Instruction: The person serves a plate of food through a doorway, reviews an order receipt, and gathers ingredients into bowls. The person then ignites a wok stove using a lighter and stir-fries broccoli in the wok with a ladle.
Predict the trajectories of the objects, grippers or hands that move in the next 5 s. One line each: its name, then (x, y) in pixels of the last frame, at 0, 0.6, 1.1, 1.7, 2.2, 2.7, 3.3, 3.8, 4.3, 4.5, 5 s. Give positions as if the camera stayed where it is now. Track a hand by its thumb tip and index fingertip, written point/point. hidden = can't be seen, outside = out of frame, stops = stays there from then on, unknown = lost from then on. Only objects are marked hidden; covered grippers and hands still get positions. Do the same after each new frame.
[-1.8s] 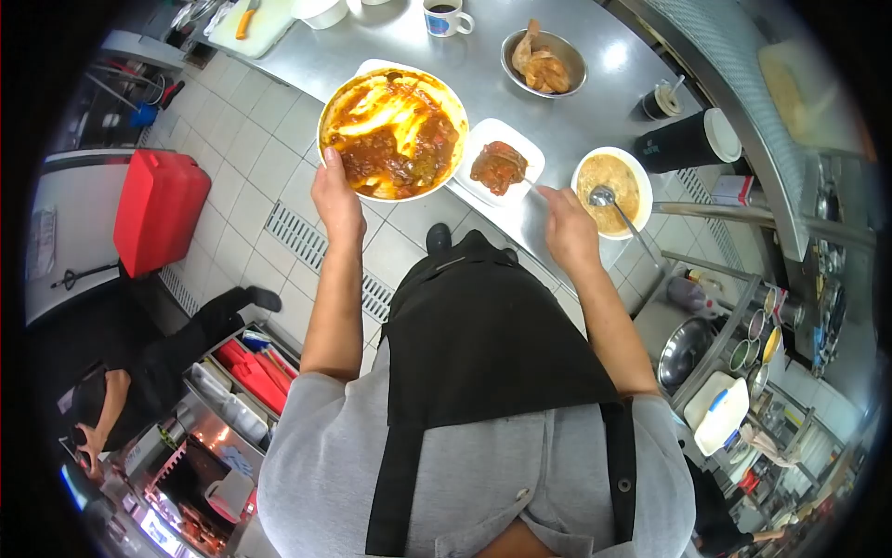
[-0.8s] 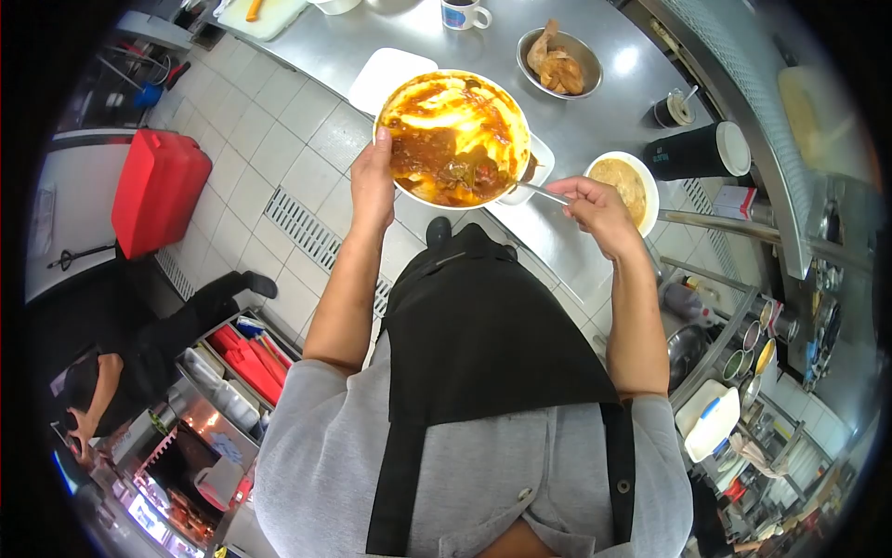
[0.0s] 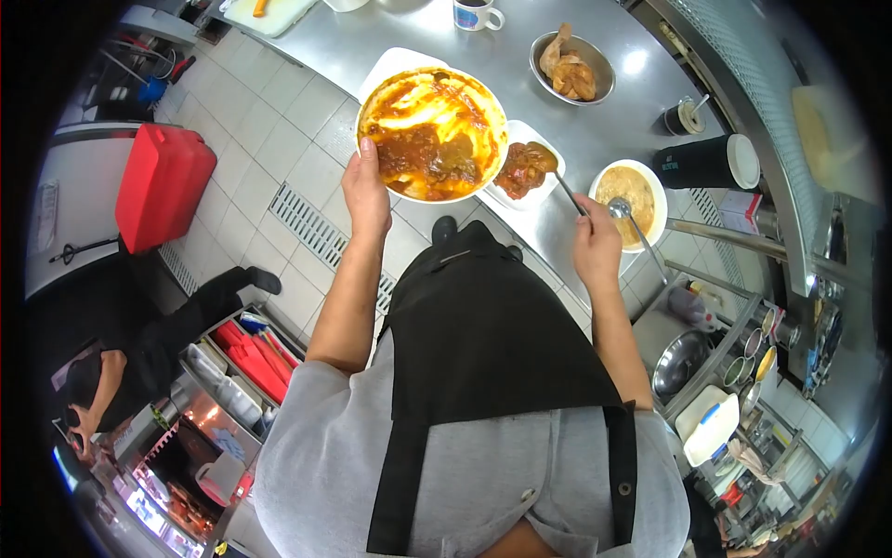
large round white bowl of red stew: (432, 134) (444, 135) (396, 124) (417, 141) (343, 178) (316, 173) (286, 189) (147, 240) (111, 223) (96, 232) (84, 257)
metal serving spoon: (560, 181) (466, 198) (547, 170) (473, 135) (360, 190) (334, 182) (329, 167) (153, 214) (113, 195) (96, 205) (78, 236)
empty white square dish: (396, 73) (396, 73) (396, 73) (396, 73) (396, 73) (377, 67) (290, 178) (154, 233) (119, 224) (104, 234) (89, 257)
left hand: (363, 136)/(383, 138) (374, 115)/(393, 127) (327, 129)/(347, 129) (345, 148)/(370, 146) (278, 197)/(301, 188) (262, 197)/(282, 187) (245, 237)/(264, 219) (142, 282)/(153, 265) (109, 261)/(118, 249) (95, 276)/(106, 257) (82, 310)/(86, 310)
right hand: (580, 219)/(573, 197) (511, 211)/(491, 199) (568, 211)/(560, 186) (506, 166)/(494, 145) (424, 77)/(437, 67) (405, 62)/(403, 63) (300, 129)/(299, 110) (170, 230)/(178, 225) (117, 208)/(122, 211) (101, 213)/(103, 218) (83, 244)/(87, 247)

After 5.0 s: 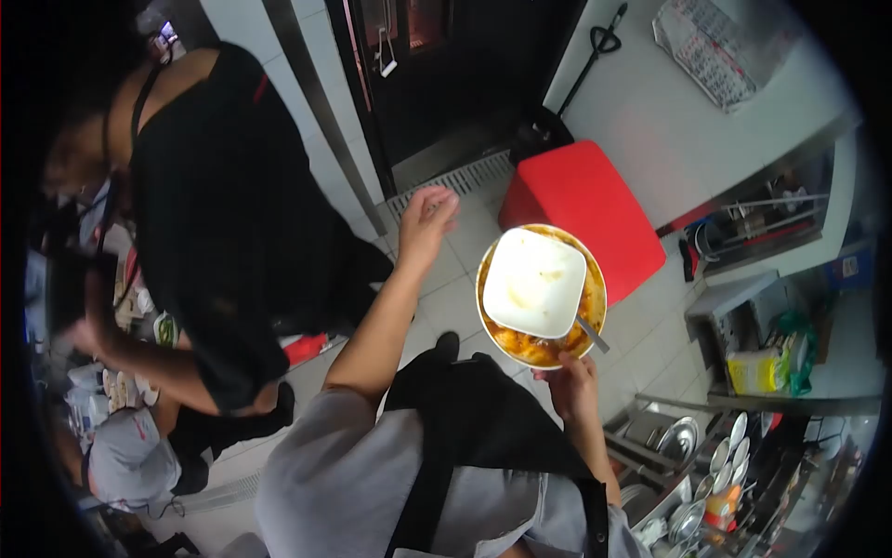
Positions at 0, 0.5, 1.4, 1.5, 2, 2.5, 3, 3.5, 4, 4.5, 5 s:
large round white bowl of red stew: (542, 297) (540, 153) (423, 38) (416, 41) (365, 29) (342, 3) outside outside outside hidden hidden
metal serving spoon: (590, 332) (580, 173) (454, 31) (444, 34) (389, 20) outside outside outside hidden hidden hidden
empty white square dish: (534, 283) (531, 157) (417, 49) (410, 53) (350, 39) (339, 9) outside outside outside hidden hidden
black door with narrow window: (460, 77) (460, 77) outside outside outside outside (539, 19) stops
left hand: (447, 192)/(445, 187) outside outside outside outside outside (326, 5)/(327, 6) (321, 79)/(318, 84) (310, 44)/(307, 50) unknown
right hand: (558, 352)/(548, 334) (560, 185)/(552, 176) (445, 39)/(439, 43) (437, 41)/(431, 46) (383, 26)/(378, 29) (351, 4)/(349, 7) outside outside outside unknown

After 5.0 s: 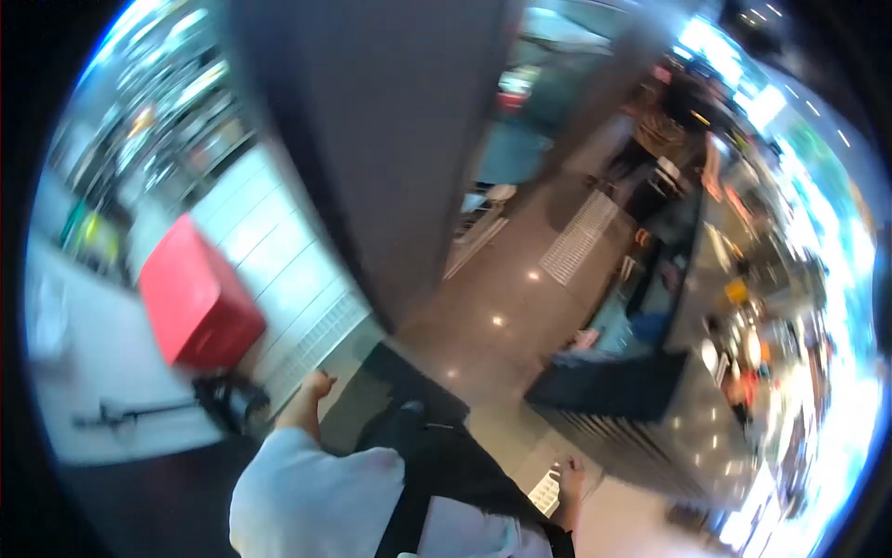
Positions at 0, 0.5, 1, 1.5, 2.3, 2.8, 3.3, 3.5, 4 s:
crumpled white cloth: hidden hidden hidden (178, 101) (178, 101) (178, 101) (178, 101) (178, 100) (172, 82)
left hand: (336, 376)/(325, 374) (296, 403)/(290, 405) (217, 356)/(218, 363) (185, 301)/(185, 306) (182, 191)/(179, 195) (186, 108)/(183, 112) (180, 98)/(176, 99) (175, 95)/(175, 98) (171, 76)/(170, 79)
right hand: (556, 455)/(560, 450) (384, 345)/(384, 335) (263, 279)/(266, 276) (275, 228)/(280, 230) (269, 139)/(270, 143) (273, 137)/(275, 138) (212, 78)/(215, 80) (197, 77)/(200, 79) (173, 77)/(172, 79)

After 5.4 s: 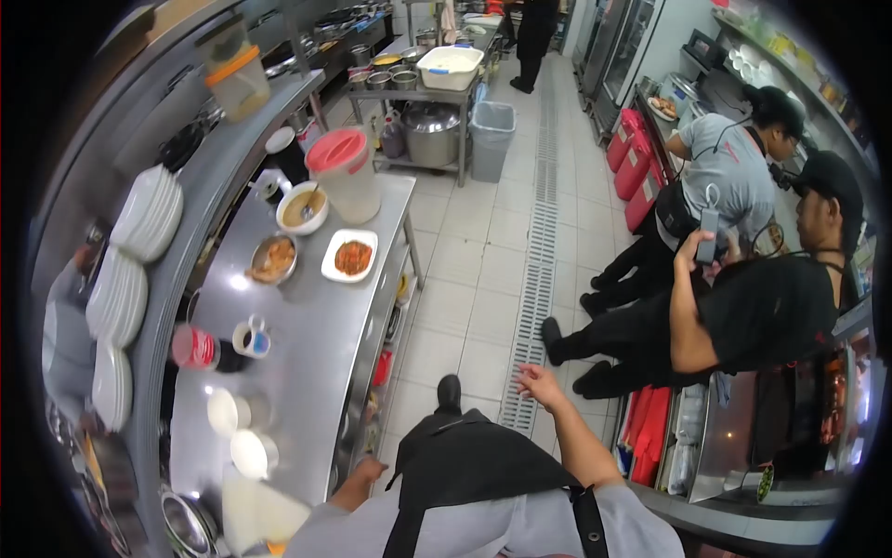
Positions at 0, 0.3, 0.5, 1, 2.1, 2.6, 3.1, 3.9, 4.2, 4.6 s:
left hand: (377, 469)/(384, 463) (427, 315)/(421, 310) (474, 259)/(469, 255) (464, 201)/(456, 204) outside unknown
right hand: (518, 378)/(517, 368) (557, 402)/(559, 398) (574, 369)/(576, 362) (644, 256)/(649, 244) (455, 121)/(458, 124) unknown

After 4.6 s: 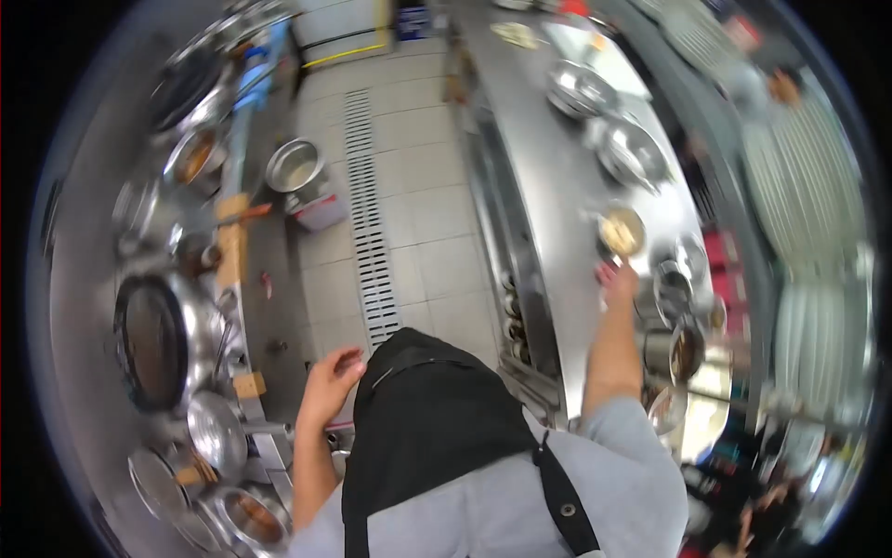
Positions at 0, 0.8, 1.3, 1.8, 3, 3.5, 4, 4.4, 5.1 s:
small steel bowl: (620, 232) (243, 251) (276, 378) (239, 456) (207, 410) (252, 435) (363, 436) (390, 393) (421, 384)
pale food pieces: (617, 234) (241, 251) (278, 379) (242, 455) (111, 343) (124, 359) hidden hidden hidden
mesh skimmer with metal handle: hidden (152, 484) (152, 484) (149, 490) (122, 334) (132, 357) (139, 344) stops
left hand: (360, 363)/(356, 345) (243, 279)/(245, 291) (306, 391)/(311, 392) (270, 467)/(276, 470) (232, 430)/(239, 434) (278, 452)/(286, 457) (386, 454)/(392, 456) (419, 403)/(424, 404) (450, 390)/(455, 389)
right hand: (619, 252)/(615, 253) (273, 227)/(276, 229) (172, 390)/(178, 396) (145, 444)/(147, 444) (150, 273)/(149, 282) (149, 291)/(139, 294) (269, 305)/(270, 310) (267, 286)/(270, 285) (265, 289)/(264, 289)

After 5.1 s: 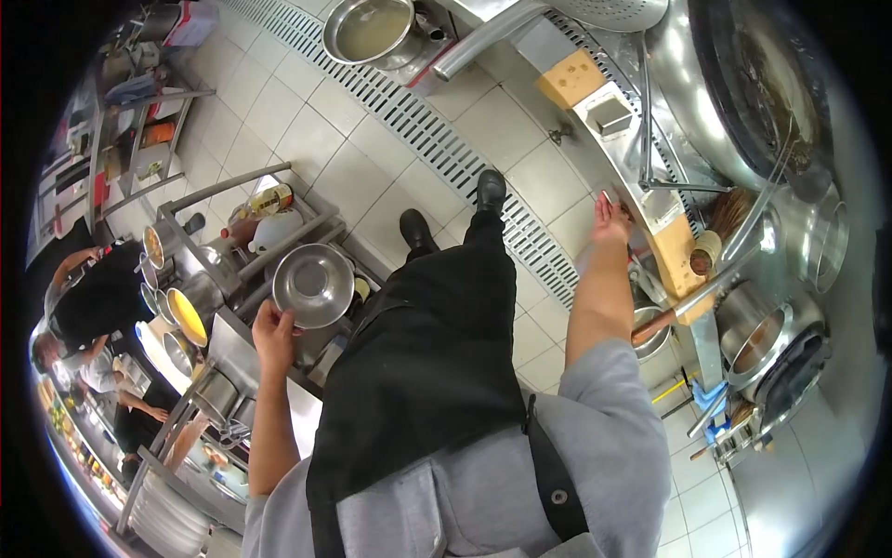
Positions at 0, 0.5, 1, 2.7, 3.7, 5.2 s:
small steel bowl: (314, 286) (313, 291) (317, 292) (311, 433) (295, 436) (295, 436)
left hand: (285, 305)/(282, 311) (285, 311)/(282, 317) (290, 314)/(286, 319) (322, 440)/(326, 436) (353, 421)/(337, 423) (477, 519)/(472, 521)
right hand: (611, 198)/(613, 195) (614, 197)/(609, 194) (615, 197)/(607, 194) (548, 200)/(549, 195) (608, 196)/(599, 186) (546, 406)/(540, 396)

